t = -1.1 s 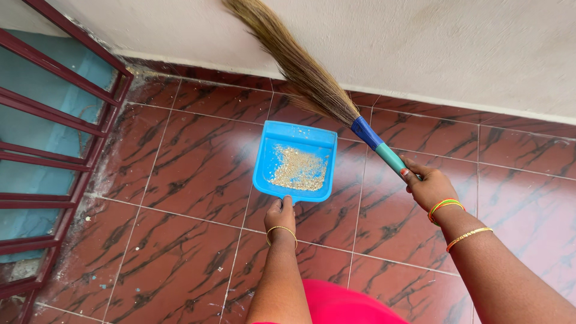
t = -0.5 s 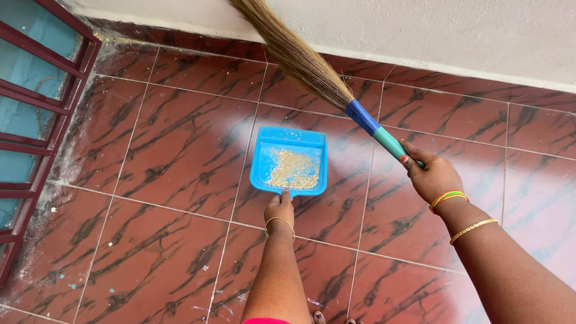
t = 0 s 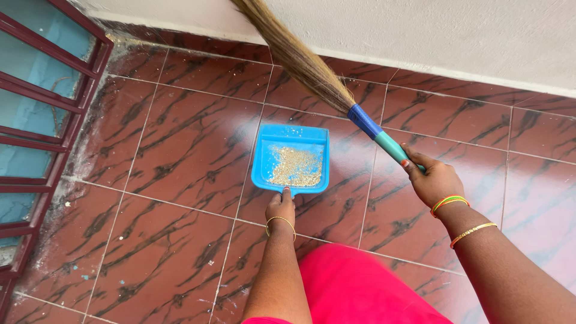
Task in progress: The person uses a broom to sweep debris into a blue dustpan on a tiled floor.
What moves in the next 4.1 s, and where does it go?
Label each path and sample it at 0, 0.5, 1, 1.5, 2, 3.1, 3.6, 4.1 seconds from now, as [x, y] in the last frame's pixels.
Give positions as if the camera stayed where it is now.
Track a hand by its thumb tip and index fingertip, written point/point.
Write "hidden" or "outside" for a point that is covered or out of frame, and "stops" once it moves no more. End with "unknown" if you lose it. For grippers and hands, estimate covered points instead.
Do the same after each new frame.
blue plastic dustpan: [292, 159] [279, 144] [264, 141] [281, 151] [287, 166] [288, 165] [294, 167] [294, 168]
grass broom with blue and teal handle: [354, 111] [359, 117] [347, 124] [351, 104] [351, 107] [344, 109] [362, 120] [368, 125]
left hand: [287, 188]/[293, 201] [275, 176]/[284, 188] [262, 176]/[272, 191] [279, 179]/[285, 192] [284, 191]/[288, 202] [285, 188]/[288, 199] [291, 189]/[292, 199] [291, 190]/[293, 201]
right hand: [403, 160]/[404, 146] [417, 173]/[426, 165] [410, 183]/[418, 172] [404, 158]/[413, 146] [396, 155]/[404, 144] [390, 154]/[399, 144] [410, 162]/[416, 151] [415, 166]/[420, 153]

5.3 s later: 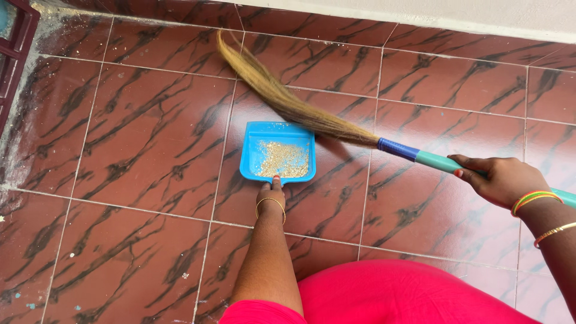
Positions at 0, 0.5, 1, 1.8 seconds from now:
blue plastic dustpan: [278, 152] [279, 147] [270, 125] [218, 119]
grass broom with blue and teal handle: [378, 143] [399, 135] [379, 128] [307, 232]
left hand: [277, 177]/[281, 188] [278, 171]/[286, 183] [271, 163]/[281, 175] [227, 172]/[241, 172]
right hand: [459, 173]/[457, 159] [494, 179]/[486, 161] [460, 189]/[455, 173] [377, 287]/[376, 266]

